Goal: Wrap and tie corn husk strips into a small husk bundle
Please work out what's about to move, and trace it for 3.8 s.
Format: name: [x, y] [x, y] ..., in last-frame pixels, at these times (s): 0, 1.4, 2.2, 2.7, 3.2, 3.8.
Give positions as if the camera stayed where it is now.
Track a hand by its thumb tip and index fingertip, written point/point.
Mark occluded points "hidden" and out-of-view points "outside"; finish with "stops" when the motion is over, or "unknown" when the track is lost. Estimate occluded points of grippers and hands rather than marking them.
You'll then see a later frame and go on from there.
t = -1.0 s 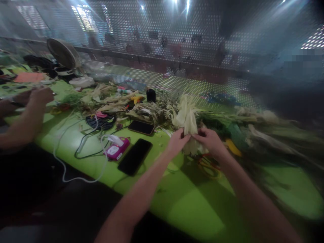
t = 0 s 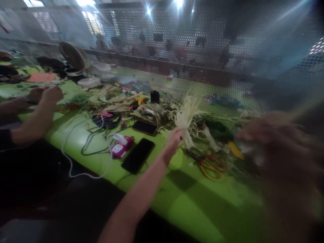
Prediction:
small bundle of corn husk strips: [186, 138] [192, 135] [183, 135] [191, 131] stops
wide pale corn husk piece: hidden [191, 124] [267, 117] hidden hidden hidden

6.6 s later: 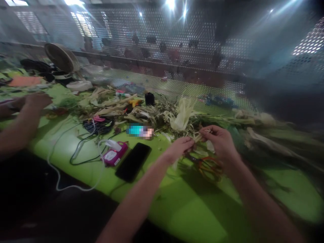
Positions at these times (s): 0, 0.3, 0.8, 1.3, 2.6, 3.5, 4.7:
small bundle of corn husk strips: [195, 140] [191, 137] [196, 139] [200, 133] [195, 139] [194, 135] [193, 140]
left hand: [196, 140]/[194, 148] [193, 136]/[191, 143] [196, 144]/[196, 148] [191, 137]/[187, 145] [200, 145]/[198, 146] [195, 137]/[194, 142] [196, 141]/[195, 146]
right hand: [202, 130]/[202, 130] [193, 139]/[191, 136] [206, 127]/[207, 128] [229, 117]/[230, 118] [197, 134]/[198, 134] stops

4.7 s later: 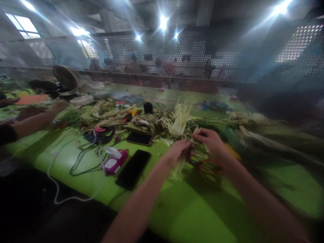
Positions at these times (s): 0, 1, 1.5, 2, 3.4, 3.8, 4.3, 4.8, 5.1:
small bundle of corn husk strips: [190, 142] [175, 143] [174, 143] [176, 146] [196, 144] [199, 143] [194, 144] [197, 146] [195, 153]
orange-handled scissors: [207, 167] [206, 167] [232, 185] [268, 210] [277, 216] hidden hidden hidden hidden
left hand: [193, 143]/[193, 148] [179, 131]/[179, 136] [177, 129]/[178, 134] [177, 132]/[179, 136] [195, 146]/[196, 150] [196, 147]/[196, 151] [194, 146]/[194, 149] [193, 148]/[194, 154] [192, 152]/[194, 156]
right hand: [192, 136]/[194, 138] [215, 175]/[208, 168] unknown

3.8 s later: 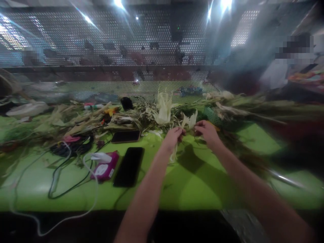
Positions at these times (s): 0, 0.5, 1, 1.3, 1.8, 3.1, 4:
small bundle of corn husk strips: [186, 126] [182, 127] [185, 129] [185, 135] [187, 130] [191, 134] [188, 129]
left hand: [184, 129]/[185, 133] [183, 129]/[183, 132] [182, 132]/[184, 136] [181, 135]/[184, 138] [188, 129]/[189, 135] [192, 140]/[194, 143] [186, 129]/[188, 132]
right hand: [195, 127]/[196, 126] [187, 132]/[186, 127] [189, 130]/[190, 132] [192, 134]/[190, 136] [193, 132]/[194, 132] [194, 131]/[194, 133] [191, 130]/[190, 130]

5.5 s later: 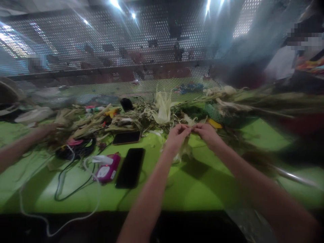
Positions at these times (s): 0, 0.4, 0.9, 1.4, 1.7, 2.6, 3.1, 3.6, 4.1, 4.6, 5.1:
left hand: [190, 128]/[188, 133] [187, 132]/[188, 130] [188, 134]/[190, 134] [188, 134]/[188, 132] [186, 133]/[185, 132] [182, 132]/[186, 130] [183, 133]/[187, 131] [181, 128]/[180, 129] [183, 129]/[180, 130] [183, 126]/[179, 129] [183, 130]/[180, 129]
right hand: [188, 128]/[192, 132] [189, 131]/[194, 134] [192, 128]/[189, 125] [192, 129]/[190, 130] [192, 130]/[190, 131] [189, 132]/[185, 130] [188, 132]/[188, 131] [196, 131]/[195, 131] [196, 128]/[198, 126] [195, 129]/[197, 127] [187, 135]/[188, 132]

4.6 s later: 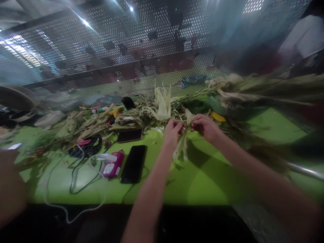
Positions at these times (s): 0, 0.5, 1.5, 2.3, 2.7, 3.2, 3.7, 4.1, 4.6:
left hand: [183, 122]/[179, 125] [183, 125]/[181, 125] [186, 130]/[188, 128] [186, 127]/[185, 127] [187, 128]/[185, 127] [185, 130]/[188, 127] [186, 129]/[186, 129] [188, 130]/[187, 127] [182, 124]/[180, 126]
right hand: [195, 124]/[197, 122] [187, 131]/[188, 128] [188, 129]/[189, 130] [188, 128]/[186, 126] [190, 128]/[190, 129] [190, 129]/[190, 129] [190, 126]/[190, 127] [190, 127]/[190, 127] [190, 125]/[194, 125]

